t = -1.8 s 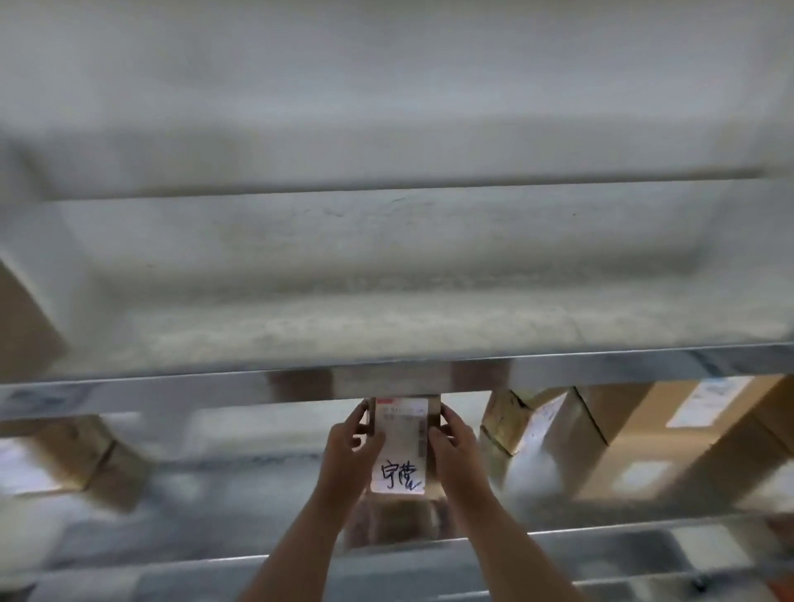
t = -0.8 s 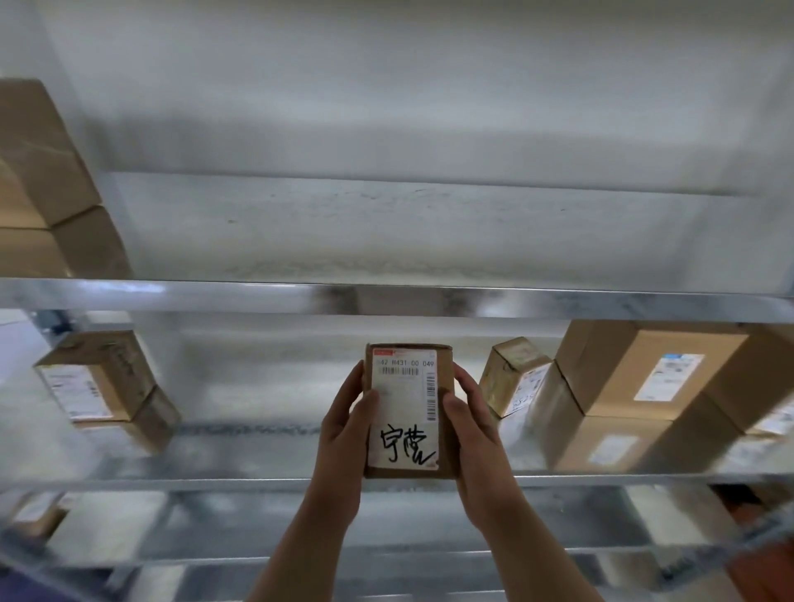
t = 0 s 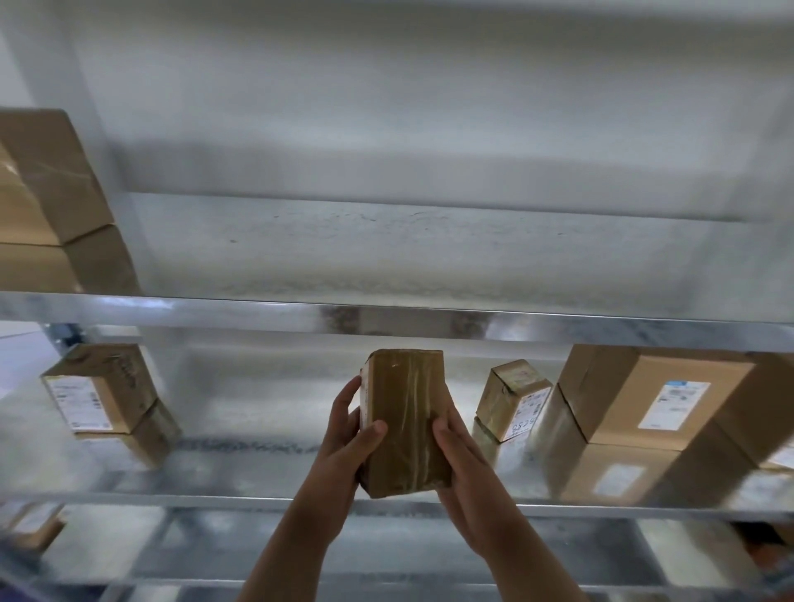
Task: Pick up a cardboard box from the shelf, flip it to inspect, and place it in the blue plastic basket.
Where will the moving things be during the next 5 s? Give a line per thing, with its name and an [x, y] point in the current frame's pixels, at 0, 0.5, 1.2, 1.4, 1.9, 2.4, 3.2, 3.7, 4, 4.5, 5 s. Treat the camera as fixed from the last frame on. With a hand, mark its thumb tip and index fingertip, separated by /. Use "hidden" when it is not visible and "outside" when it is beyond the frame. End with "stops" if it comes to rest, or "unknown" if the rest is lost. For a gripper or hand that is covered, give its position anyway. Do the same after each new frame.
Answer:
small cardboard box with handwritten Chinese characters on label: [406, 422] [407, 427] [419, 403] [415, 400] [405, 413] [412, 407] [412, 416] [414, 403] [411, 403] [412, 411] [423, 423]
left hand: [386, 421]/[373, 377] [379, 420]/[380, 384] [376, 398]/[383, 372] [392, 407]/[391, 372] [366, 413]/[367, 381] [383, 395]/[386, 375] [373, 437]/[392, 385] [380, 407]/[387, 383] [373, 405]/[379, 397] [365, 391]/[384, 374] [380, 391]/[396, 431]
right hand: [426, 417]/[422, 385] [423, 428]/[428, 395] [468, 402]/[441, 379] [463, 396]/[447, 372] [447, 412]/[424, 417] [437, 407]/[437, 379] [456, 407]/[433, 385] [436, 421]/[437, 389] [439, 413]/[438, 384] [451, 407]/[437, 381] [463, 384]/[422, 395]

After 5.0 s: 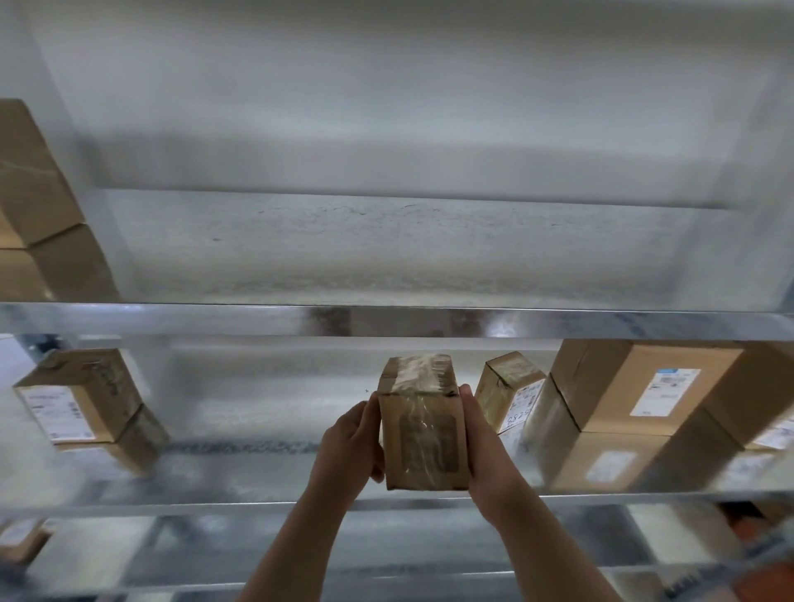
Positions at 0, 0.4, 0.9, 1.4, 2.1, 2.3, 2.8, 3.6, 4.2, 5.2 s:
small cardboard box with handwritten Chinese characters on label: [422, 423] [423, 431] [413, 434] [408, 424] [414, 430] [413, 428] [414, 423] [411, 422] [408, 412] [405, 417]
left hand: [377, 392]/[394, 433] [372, 383]/[390, 386] [400, 412]/[387, 402] [390, 420]/[378, 376] [399, 431]/[379, 376] [397, 425]/[383, 379] [368, 406]/[381, 384] [405, 405]/[399, 385] [387, 399]/[398, 392] [364, 397]/[382, 392]
right hand: [462, 382]/[419, 394] [462, 387]/[412, 400] [419, 412]/[425, 400] [416, 424]/[436, 369] [422, 430]/[442, 372] [423, 426]/[440, 376] [438, 418]/[433, 392] [420, 422]/[434, 374] [430, 418]/[437, 374] [438, 407]/[430, 394]

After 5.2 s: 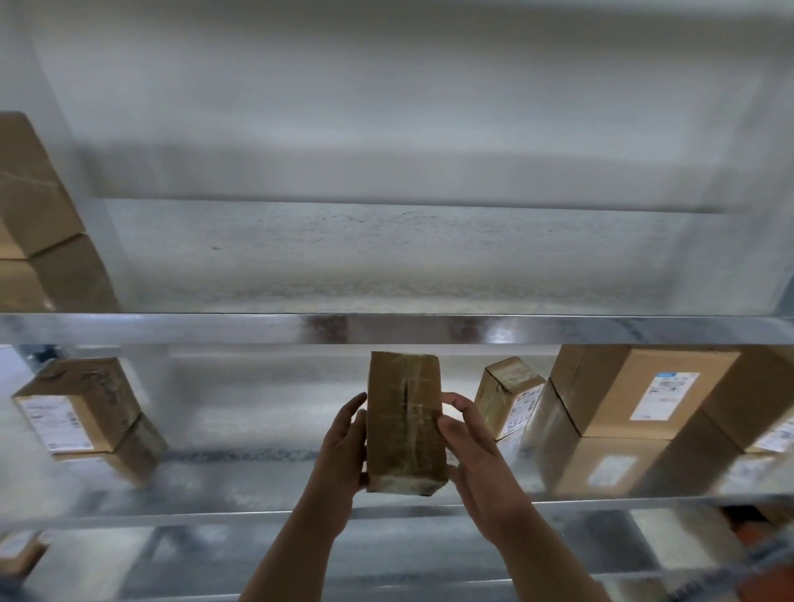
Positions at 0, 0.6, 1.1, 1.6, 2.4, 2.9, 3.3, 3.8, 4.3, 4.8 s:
small cardboard box with handwritten Chinese characters on label: [406, 423] [413, 437] [407, 422] [414, 424] [417, 427] [395, 439] [412, 433] [412, 415] [421, 406] [413, 412]
left hand: [364, 404]/[382, 399] [396, 424]/[391, 402] [402, 441]/[381, 380] [393, 419]/[389, 385] [401, 413]/[397, 379] [372, 411]/[372, 428] [372, 420]/[377, 406] [407, 421]/[398, 379] [412, 421]/[406, 374] [383, 416]/[383, 394]
right hand: [438, 413]/[430, 401] [425, 429]/[430, 389] [464, 399]/[419, 418] [434, 410]/[434, 383] [437, 414]/[435, 377] [439, 425]/[425, 396] [456, 396]/[421, 400] [424, 423]/[410, 391] [434, 416]/[420, 383] [448, 400]/[448, 361]

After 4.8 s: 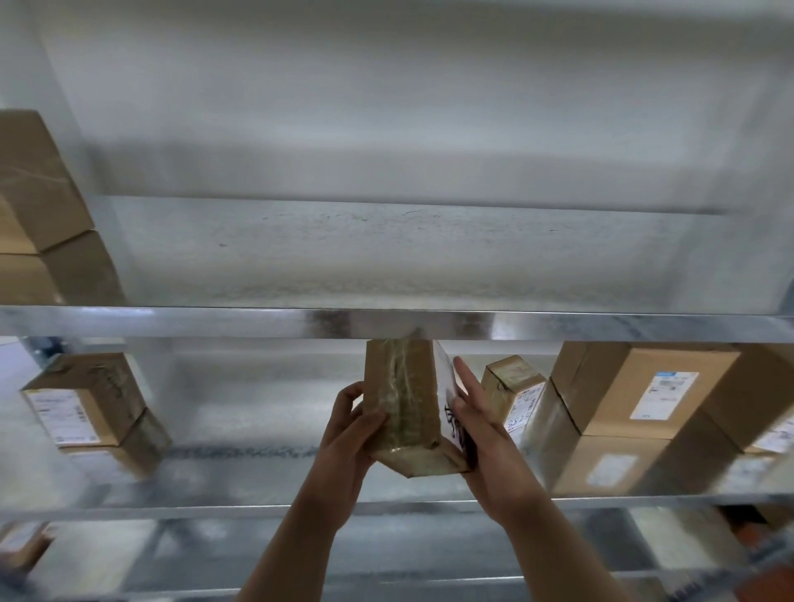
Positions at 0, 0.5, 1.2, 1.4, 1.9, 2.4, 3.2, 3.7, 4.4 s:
small cardboard box with handwritten Chinese characters on label: [414, 407] [421, 420] [400, 425] [283, 463] outside outside outside outside outside
left hand: [386, 410]/[386, 389] [367, 430]/[377, 374] [318, 404]/[374, 367] [195, 454]/[262, 408] outside unknown
right hand: [449, 395]/[449, 358] [470, 396]/[451, 380] [441, 383]/[402, 375] [330, 402]/[293, 403] outside outside outside outside outside

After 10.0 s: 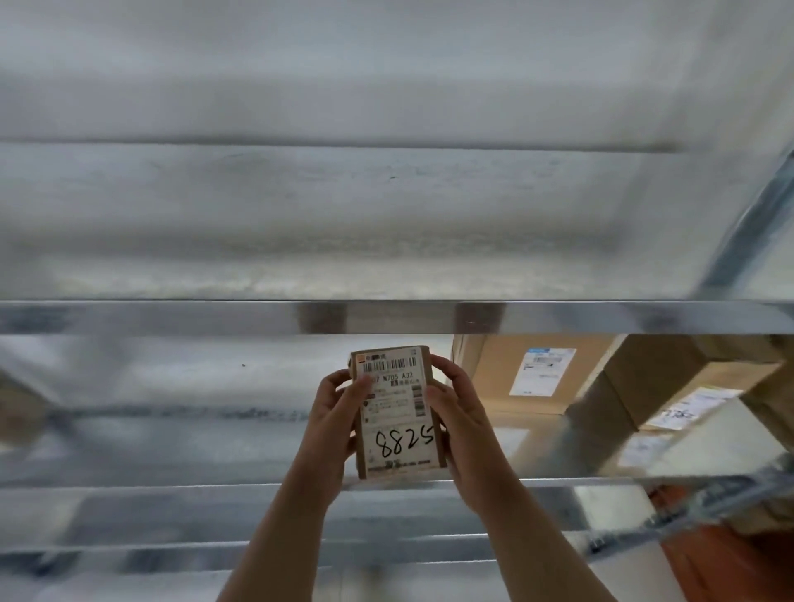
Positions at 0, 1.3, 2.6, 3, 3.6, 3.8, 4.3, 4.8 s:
small cardboard box with label marked 8825: [397, 412] [359, 389] [358, 392] [355, 391] [358, 393] stops
left hand: [370, 382]/[371, 380] [330, 378]/[337, 328] [312, 374]/[321, 339] [306, 376]/[319, 340] [305, 379]/[335, 388] [311, 379]/[328, 352] [316, 379]/[326, 346] [322, 387]/[337, 352]
right hand: [428, 384]/[421, 361] [372, 382]/[364, 349] [379, 388]/[380, 350] [381, 392]/[380, 349] [381, 375]/[368, 361] [380, 383]/[369, 358] [370, 390]/[381, 342] [373, 396]/[384, 347]

